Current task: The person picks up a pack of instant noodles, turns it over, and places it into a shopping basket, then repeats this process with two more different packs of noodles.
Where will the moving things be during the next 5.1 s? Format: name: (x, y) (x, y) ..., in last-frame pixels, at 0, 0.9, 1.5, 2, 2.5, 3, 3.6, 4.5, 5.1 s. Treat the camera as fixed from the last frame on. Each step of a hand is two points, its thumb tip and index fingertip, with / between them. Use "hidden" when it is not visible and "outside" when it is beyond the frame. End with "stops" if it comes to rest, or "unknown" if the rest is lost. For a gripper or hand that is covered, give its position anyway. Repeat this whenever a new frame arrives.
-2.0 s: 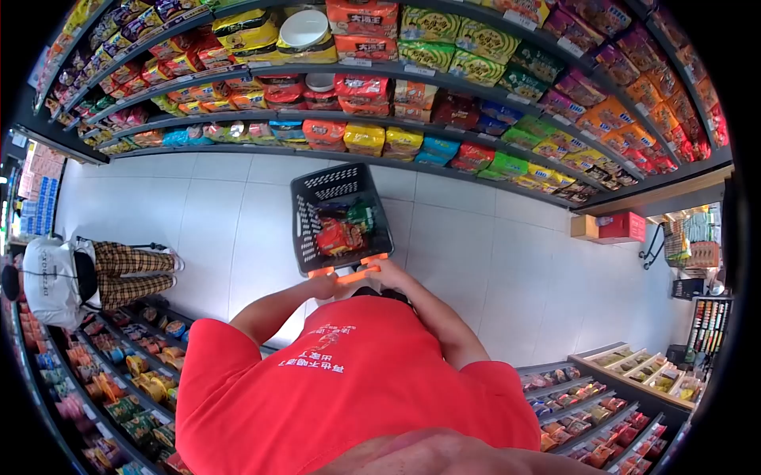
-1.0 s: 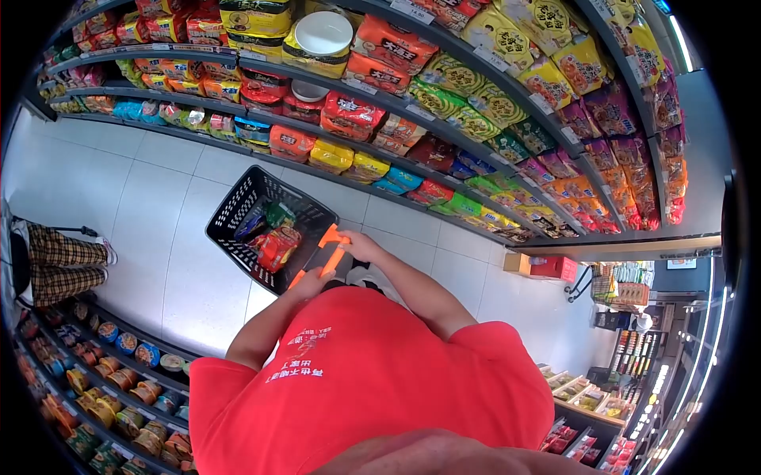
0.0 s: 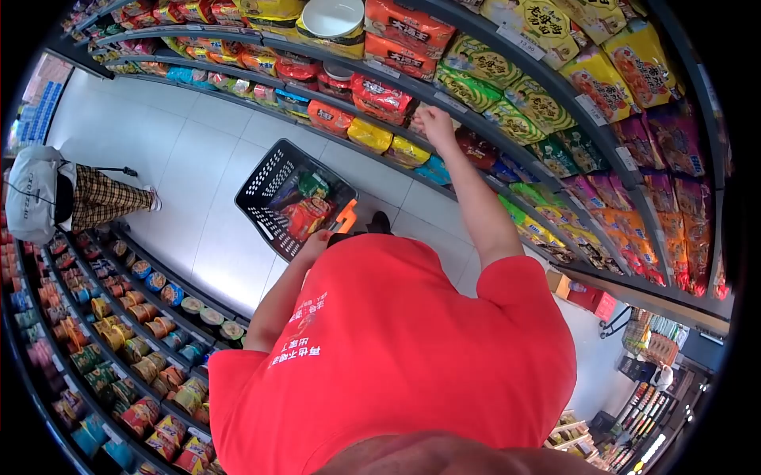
red instant noodle multipack: (380, 100) (380, 98) (376, 98) (373, 102) (344, 142) (307, 167) (296, 177) (286, 175) (289, 193)
left hand: (339, 239)/(336, 237) (320, 240)/(321, 245) (331, 230)/(330, 234) (332, 222)/(330, 227) (286, 196)/(298, 201) (256, 187)/(283, 179) (252, 205)/(277, 196) (251, 212)/(252, 198) (222, 223)/(239, 209)
right hand: (420, 110)/(417, 114) (400, 112)/(404, 121) (397, 95)/(406, 104) (390, 104)/(398, 118) (367, 137)/(370, 143) (326, 143)/(336, 159) (302, 143)/(317, 156) (317, 146)/(322, 154) (320, 165)/(321, 163)

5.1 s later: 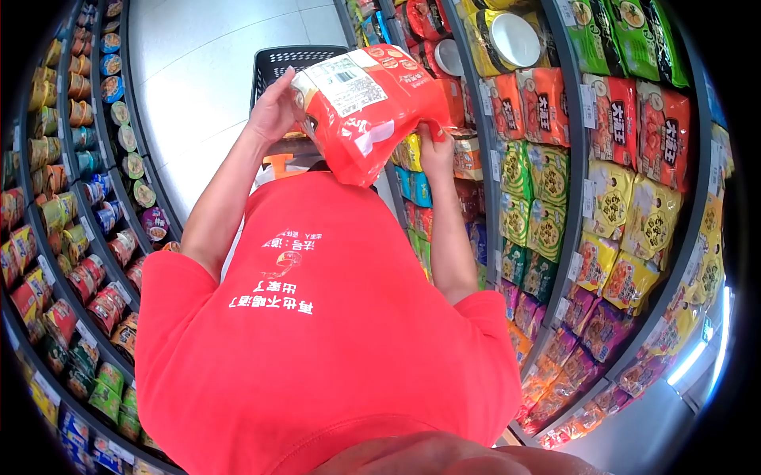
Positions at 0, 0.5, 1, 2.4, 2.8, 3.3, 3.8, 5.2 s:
black shopping basket with orange handle: (297, 95) (297, 95) (297, 95) (300, 106) (300, 103) (306, 104) (306, 107) (309, 132)
red instant noodle multipack: (366, 109) (366, 100) (354, 94) (328, 78) (321, 73) (312, 87) stops
left hand: (290, 69)/(315, 75) (288, 61)/(318, 68) (288, 78)/(315, 91) (302, 164)/(295, 171) (302, 163)/(296, 169) (316, 171)/(303, 176) (322, 181)/(312, 174) (322, 221)/(314, 212)
right hand: (422, 123)/(419, 120) (422, 119)/(420, 115) (402, 103)/(399, 108) (332, 87)/(332, 95) (323, 91)/(320, 92) (326, 136)/(328, 142) (360, 160)/(364, 159) (341, 325)/(336, 324)

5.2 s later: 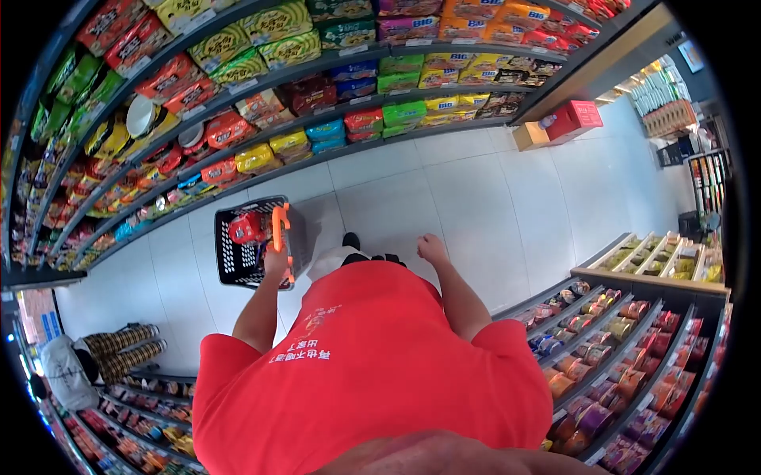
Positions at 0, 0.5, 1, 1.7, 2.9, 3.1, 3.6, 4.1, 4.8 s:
black shopping basket with orange handle: (253, 242) (252, 236) (251, 237) (277, 232) (314, 230) stops
left hand: (286, 247)/(283, 252) (292, 221)/(292, 228) (293, 225)/(291, 230) (312, 229)/(305, 230) (345, 232)/(343, 238) stops
right hand: (419, 239)/(420, 244) (423, 225)/(424, 232) (419, 218)/(420, 226) (468, 221)/(466, 227) stops

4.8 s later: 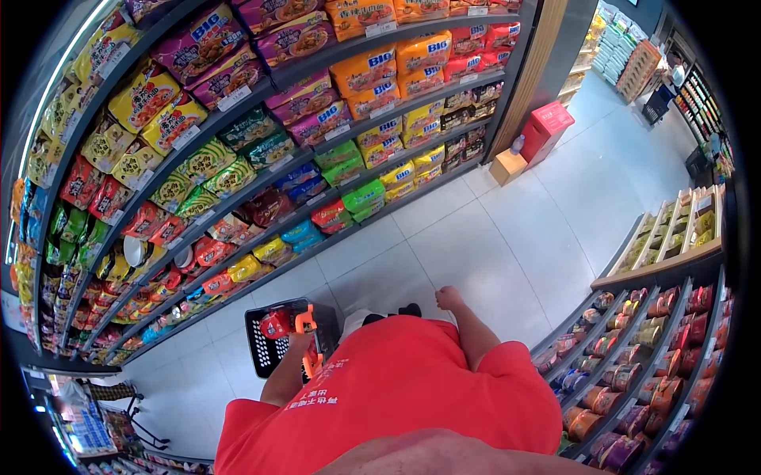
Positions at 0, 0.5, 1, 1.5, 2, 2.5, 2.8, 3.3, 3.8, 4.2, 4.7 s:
black shopping basket with orange handle: (281, 338) (280, 336) (280, 336) (280, 335) (280, 335) (280, 335) (281, 334) (280, 330) (274, 323) (276, 317) (315, 301)
left hand: (313, 335)/(311, 343) (311, 338)/(310, 344) (309, 336)/(312, 345) (308, 337)/(310, 345) (307, 336)/(311, 346) (306, 336)/(310, 342) (307, 335)/(309, 341) (306, 348)/(305, 351) (310, 323)/(303, 326) (315, 311)/(309, 316) (349, 299)/(341, 306)
right hand: (436, 293)/(437, 299) (436, 292)/(436, 298) (436, 294)/(437, 300) (436, 292)/(438, 298) (438, 291)/(440, 297) (440, 288)/(441, 294) (442, 285)/(443, 291) (436, 278)/(438, 285) (431, 233)/(434, 239) (411, 212)/(415, 219) (437, 184)/(442, 191)

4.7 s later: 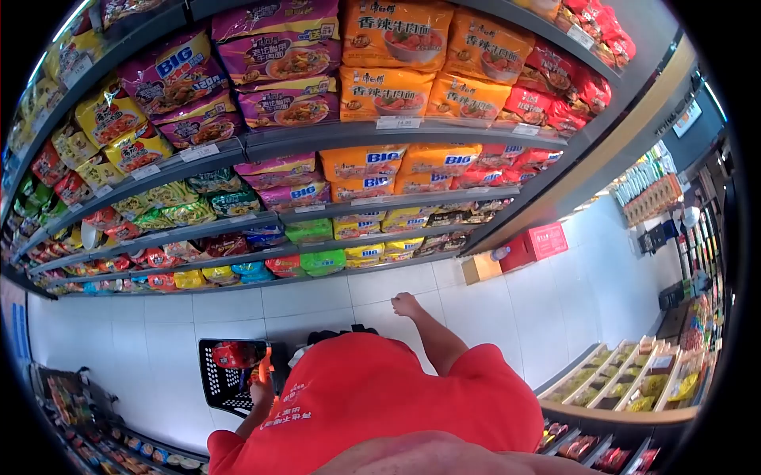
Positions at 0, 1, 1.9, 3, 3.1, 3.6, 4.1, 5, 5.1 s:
black shopping basket with orange handle: (235, 374) (258, 409) (279, 405) (289, 375) (294, 368) stops
orange instant noodle multipack: (396, 33) (396, 33) (396, 33) (396, 33) (396, 33) (396, 33) (394, 34) (423, 55) (428, 74)
left hand: (269, 375)/(260, 376) (314, 382)/(307, 382) (320, 372)/(315, 369) (328, 342)/(321, 342) (329, 336)/(322, 336) (348, 291)/(343, 287) (389, 278)/(386, 272) (380, 219)/(369, 198) (375, 196)/(359, 171)
right hand: (392, 300)/(394, 307) (390, 324)/(394, 327) (392, 300)/(393, 304) (365, 266)/(373, 272) (366, 252)/(371, 258) (463, 51)/(462, 43) (433, 17)/(440, 29) (479, 37)/(481, 55) (486, 54)/(487, 72)

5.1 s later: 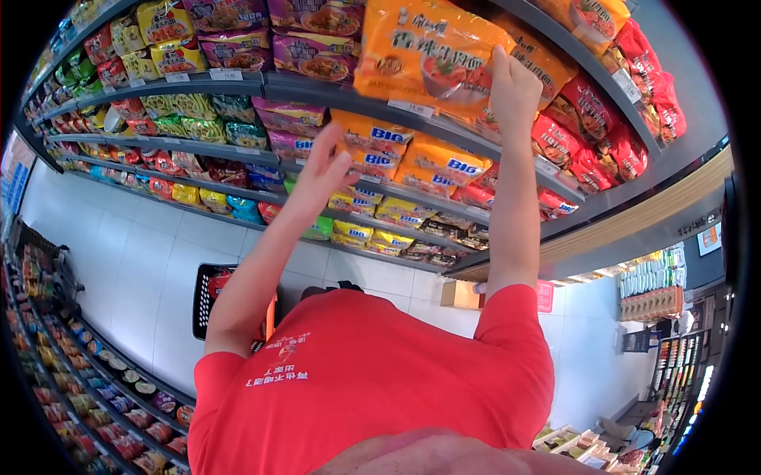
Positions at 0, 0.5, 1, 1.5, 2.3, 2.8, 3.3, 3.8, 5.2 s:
orange instant noodle multipack: (433, 53) (348, 152) (325, 159) (316, 162) (301, 182) (291, 191) (261, 221) (286, 200) (293, 243)
left hand: (341, 149)/(340, 125) (282, 173)/(301, 154) (256, 195)/(269, 178) (249, 194)/(263, 177) (243, 207)/(269, 196) (239, 214)/(267, 201) (225, 226)/(257, 202) (229, 231)/(240, 215) (276, 259)/(262, 247)
right hand: (499, 50)/(500, 72) (413, 146)/(409, 136) (375, 162)/(366, 145) (361, 154)/(352, 144) (346, 148)/(337, 162) (345, 158)/(331, 166) (316, 207)/(302, 201) (343, 194)/(324, 186) (315, 205)/(308, 214)

